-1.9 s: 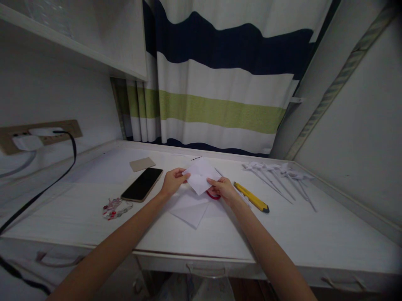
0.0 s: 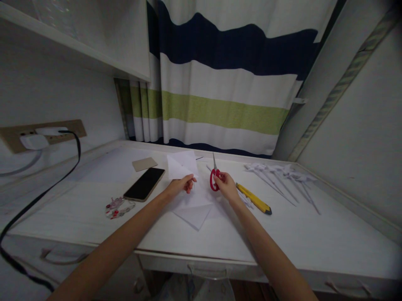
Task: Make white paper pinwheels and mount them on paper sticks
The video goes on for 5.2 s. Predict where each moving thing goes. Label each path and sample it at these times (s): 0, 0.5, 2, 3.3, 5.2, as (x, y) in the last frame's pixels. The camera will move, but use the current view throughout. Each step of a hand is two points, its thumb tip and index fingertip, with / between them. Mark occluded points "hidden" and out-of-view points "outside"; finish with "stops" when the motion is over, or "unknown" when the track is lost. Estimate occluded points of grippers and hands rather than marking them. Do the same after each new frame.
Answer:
white paper square: (183, 166) (179, 162) (177, 161) stops
red-handled scissors: (215, 174) (210, 179) (206, 188) stops
left hand: (193, 175)/(196, 181) (191, 173)/(194, 176) (189, 172)/(193, 178) (189, 174)/(192, 175) (189, 173)/(192, 173)
right hand: (214, 176)/(215, 173) (208, 178)/(204, 180) (203, 187)/(202, 193) (204, 186)/(202, 196) (202, 188)/(199, 195)

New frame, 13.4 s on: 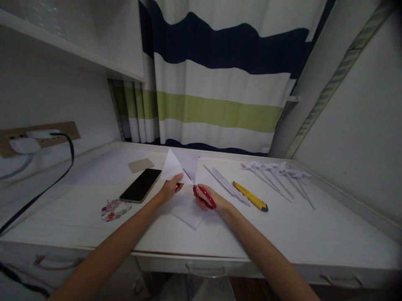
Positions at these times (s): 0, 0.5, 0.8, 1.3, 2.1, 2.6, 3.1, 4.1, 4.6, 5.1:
white paper square: (181, 166) (181, 166) (181, 166) (182, 167) (181, 166) (183, 166) (192, 180) (198, 175) (198, 175) (193, 170)
red-handled scissors: (197, 189) (197, 189) (197, 189) (198, 189) (197, 189) (197, 190) (198, 190) (213, 176) stops
left hand: (183, 173)/(186, 172) (183, 172)/(185, 170) (184, 173)/(186, 172) (184, 174)/(186, 172) (184, 173)/(186, 172) (184, 173)/(187, 175) (184, 174)/(187, 175) (186, 183)/(187, 182) (189, 182)/(181, 188) (198, 187)/(196, 198)
right hand: (194, 189)/(189, 195) (194, 189)/(190, 195) (194, 190)/(190, 195) (194, 189)/(190, 195) (194, 189)/(190, 195) (194, 190)/(190, 197) (193, 191)/(190, 198) (208, 176)/(205, 178) (211, 174)/(208, 174) (209, 174)/(206, 174)

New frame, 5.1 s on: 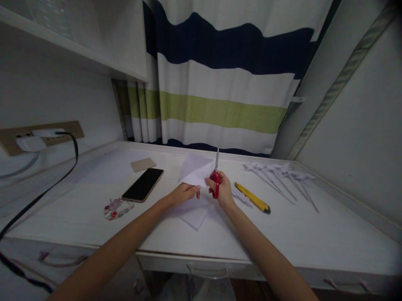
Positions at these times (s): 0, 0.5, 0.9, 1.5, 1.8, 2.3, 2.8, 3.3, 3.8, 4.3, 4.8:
white paper square: (195, 171) (189, 170) (173, 158) (174, 158) (176, 158) (175, 159) (175, 158) (175, 158) (175, 157) (174, 157) (178, 159)
red-handled scissors: (216, 176) (211, 179) (203, 186) (200, 189) stops
left hand: (201, 188)/(198, 198) (195, 180)/(197, 185) (182, 167)/(187, 180) (184, 169)/(186, 180) (185, 171)/(187, 179) (184, 172)/(188, 176) stops
right hand: (211, 174)/(208, 175) (207, 176)/(203, 178) (198, 185)/(195, 190) (197, 187)/(194, 197) (197, 188)/(195, 198) (197, 187)/(195, 198) (197, 187)/(195, 200) (197, 187)/(195, 201) (196, 188)/(194, 201) (196, 189)/(192, 198) (195, 189)/(192, 197)

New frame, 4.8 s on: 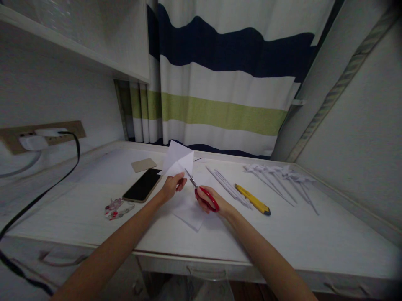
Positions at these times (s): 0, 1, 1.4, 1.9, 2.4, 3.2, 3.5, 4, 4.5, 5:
white paper square: (179, 160) (181, 160) (180, 161) (181, 161) (183, 163) (188, 167) stops
left hand: (186, 174)/(190, 176) (188, 175)/(191, 178) (189, 177)/(192, 179) (189, 177)/(191, 178) (191, 180)/(193, 179) (193, 183)/(195, 184) stops

